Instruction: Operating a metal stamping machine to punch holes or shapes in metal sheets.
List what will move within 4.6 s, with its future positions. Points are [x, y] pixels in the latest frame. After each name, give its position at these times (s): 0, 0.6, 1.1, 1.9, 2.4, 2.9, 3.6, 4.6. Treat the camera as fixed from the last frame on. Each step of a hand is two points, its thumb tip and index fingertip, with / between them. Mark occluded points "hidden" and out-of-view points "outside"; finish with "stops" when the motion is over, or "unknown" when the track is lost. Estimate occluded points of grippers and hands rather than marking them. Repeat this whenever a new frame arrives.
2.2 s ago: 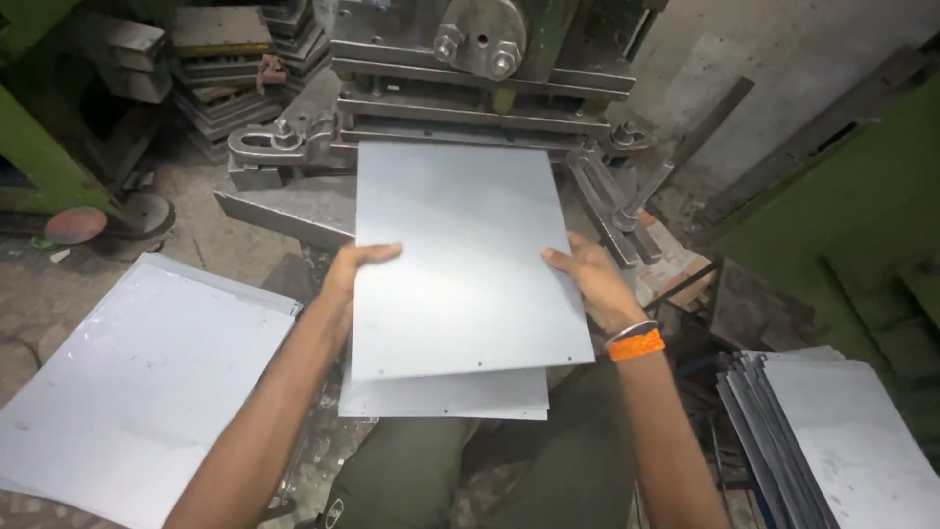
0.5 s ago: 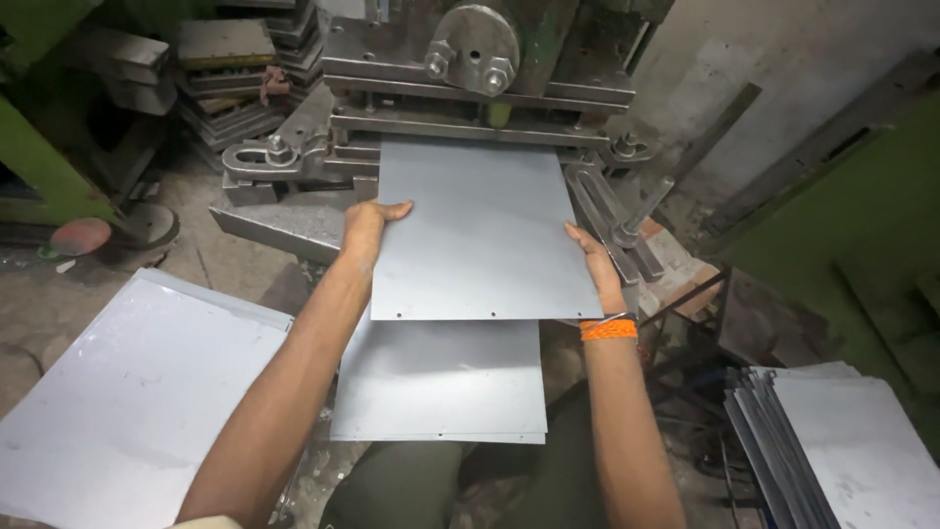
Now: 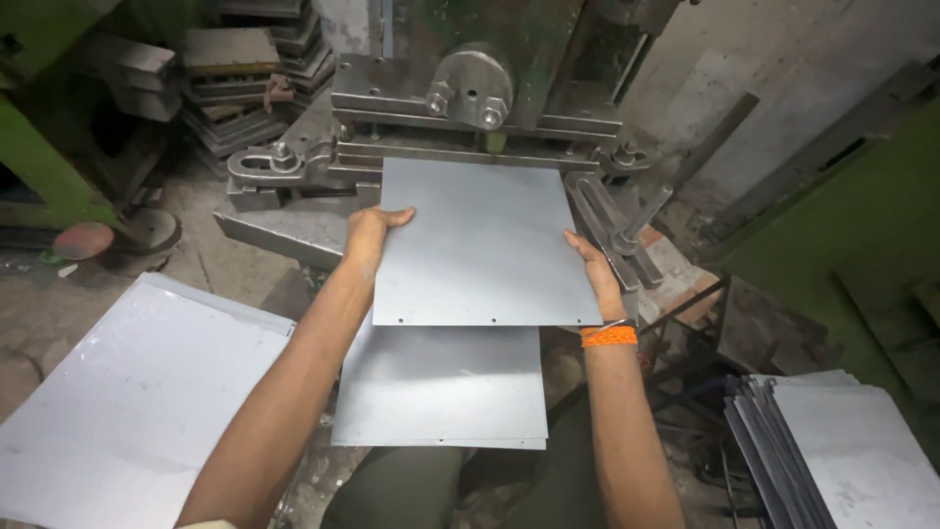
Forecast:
grey metal sheet: [480, 238] [446, 317] [428, 346] stops
grey metal sheet: [139, 403] [139, 403] [122, 430] [182, 371] [425, 263] [458, 225] [454, 223] [448, 240]
left hand: [414, 223]/[402, 206] [386, 295]/[336, 234] [171, 273]/[101, 259] [113, 371]/[88, 365] [365, 266]/[362, 257] [396, 221]/[379, 207] [390, 219]/[381, 207] [360, 227]/[369, 232]
right hand: [573, 231]/[569, 229] [527, 317]/[569, 267] [258, 389]/[286, 341] [242, 366]/[251, 345] [527, 281]/[532, 259] [559, 235]/[555, 227] [562, 233]/[557, 230] [538, 247]/[539, 234]

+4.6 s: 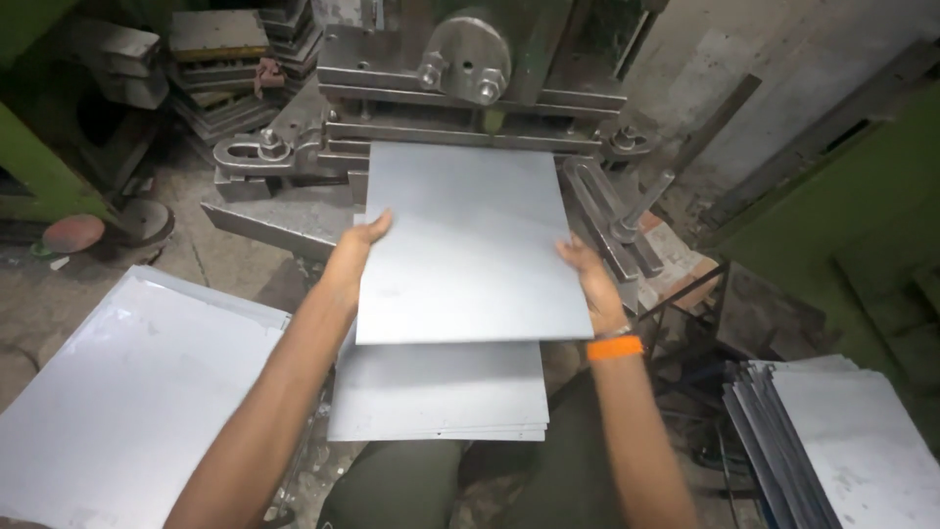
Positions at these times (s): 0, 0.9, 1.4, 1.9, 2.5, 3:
grey metal sheet: [468, 238] [450, 314] [463, 295] [478, 221] stops
left hand: [373, 224]/[381, 228] [370, 325]/[392, 303] [377, 269]/[387, 259] [414, 202]/[403, 188] stops
right hand: [558, 243]/[557, 230] [463, 300]/[476, 233] [547, 289]/[552, 268] [565, 228]/[564, 210] [575, 241]/[569, 225] [572, 241]/[566, 225]

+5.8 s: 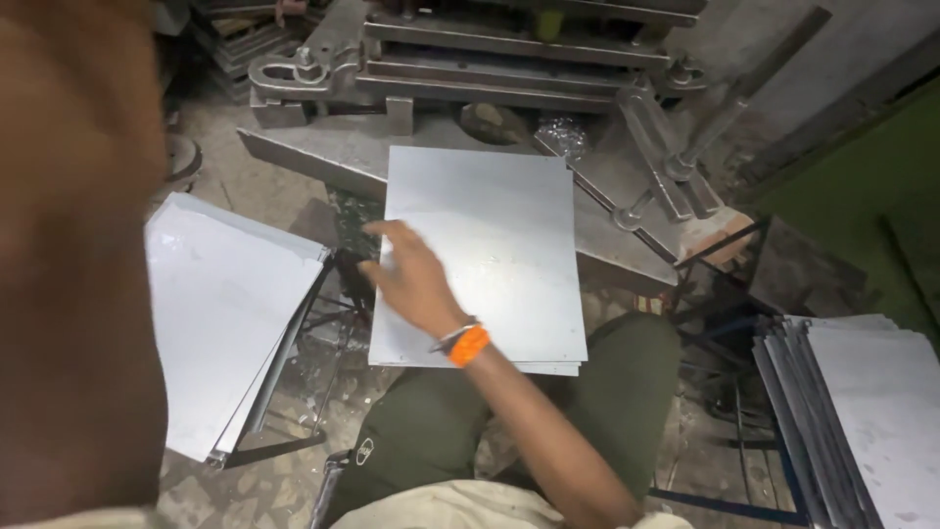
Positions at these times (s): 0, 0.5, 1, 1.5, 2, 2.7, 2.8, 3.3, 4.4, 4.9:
grey metal sheet: [209, 316] [194, 322] [208, 326] [385, 245] [507, 146] [516, 148] [514, 147] [513, 147] [481, 249] [503, 230]
right hand: [369, 271]/[368, 231] [259, 356]/[293, 331] [246, 340]/[263, 321] [480, 250]/[484, 226] [600, 168]/[599, 144] [616, 172]/[611, 162] [619, 167]/[612, 165] [613, 164]/[605, 168] [528, 184]/[516, 139] [584, 213]/[630, 176]

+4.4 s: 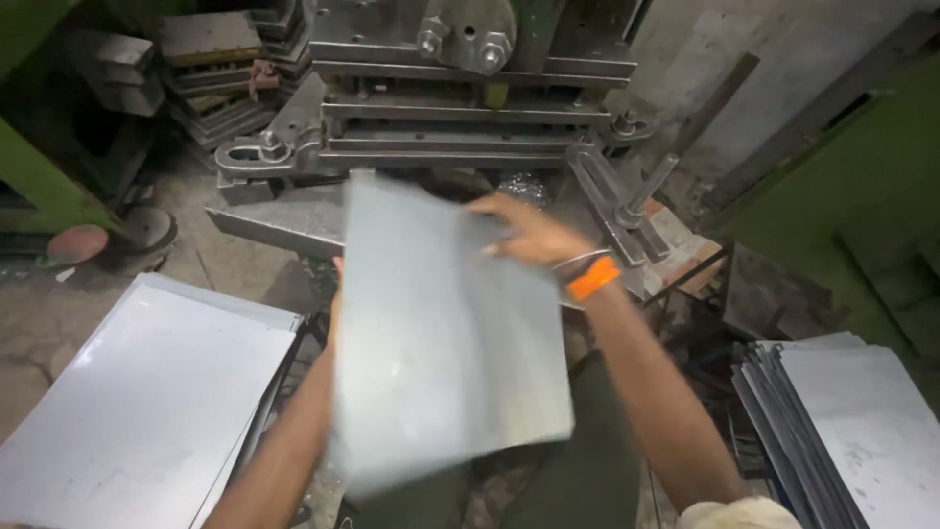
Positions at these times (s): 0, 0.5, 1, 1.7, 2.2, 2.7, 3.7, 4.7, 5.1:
grey metal sheet: [448, 323] [468, 303] [468, 228] [473, 227] [478, 229] [446, 320] [421, 332] stops
grey metal sheet: [139, 404] [139, 404] [139, 404] [139, 404] [139, 404] [139, 404] [139, 404] [119, 449] [131, 458]
left hand: [327, 264]/[390, 256] [395, 300]/[381, 273] [400, 211]/[384, 196] [405, 210]/[394, 203] [410, 208]/[395, 199] [395, 296]/[336, 241] outside [50, 436]/outside [235, 443]/[172, 443]
right hand: [485, 260]/[470, 216] [541, 284]/[583, 241] [561, 232]/[554, 223] [568, 228]/[562, 223] [566, 227]/[561, 221] [521, 307]/[554, 258] [228, 495]/[268, 441] [212, 497]/[265, 441] [237, 501]/[260, 471]

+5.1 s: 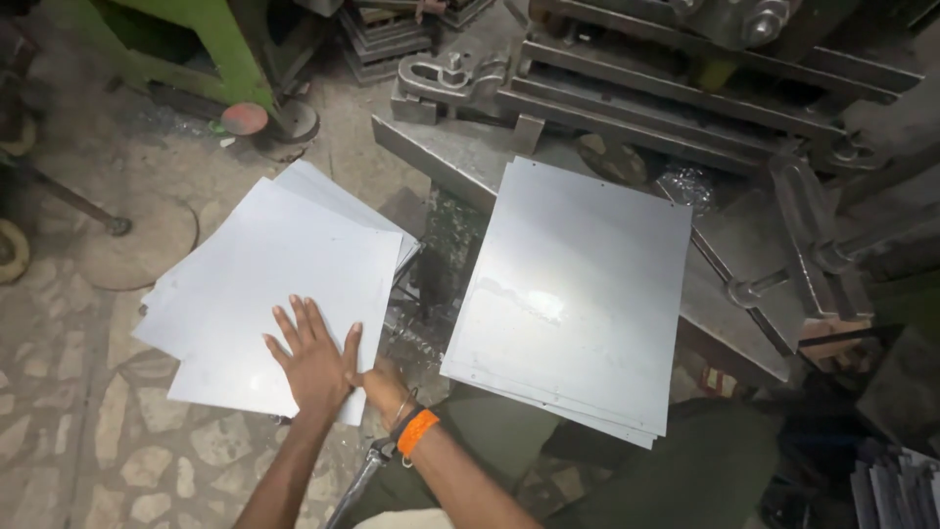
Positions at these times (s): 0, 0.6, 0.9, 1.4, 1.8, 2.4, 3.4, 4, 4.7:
grey metal sheet: [286, 301] [289, 287] [297, 280] [294, 293] [306, 286] [439, 229] [657, 199] [652, 195] [571, 314]
left hand: [358, 323]/[308, 301] [343, 314]/[320, 275] [243, 152]/[172, 96] [381, 294]/[345, 254] [375, 280]/[347, 244] [362, 211]/[358, 196] [593, 163]/[580, 138] [597, 152]/[583, 128] [496, 237]/[517, 235]
right hand: [346, 371]/[365, 355] [351, 359]/[352, 364] [366, 336]/[369, 337] [375, 338]/[384, 328] [362, 317]/[377, 304] [539, 221]/[552, 199] [764, 252]/[761, 242] [754, 240]/[751, 230] [625, 237]/[625, 163]

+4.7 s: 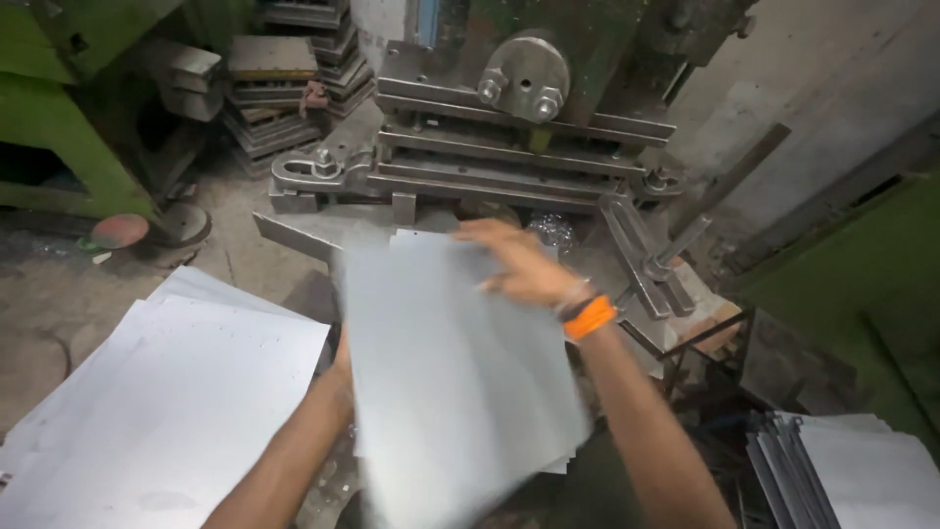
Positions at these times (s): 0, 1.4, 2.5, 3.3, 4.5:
grey metal sheet: [455, 375] [504, 247] [511, 253] [473, 362] [473, 362]
grey metal sheet: [169, 419] [169, 419] [169, 419] [169, 419] [205, 434]
left hand: [378, 320]/[399, 312] [444, 237]/[429, 218] [448, 238]/[428, 219] [197, 290]/[129, 276] [155, 436]/[117, 430]
right hand: [482, 295]/[464, 235] [597, 274]/[594, 266] [587, 273]/[593, 261] [273, 405]/[299, 348] [259, 473]/[274, 430]

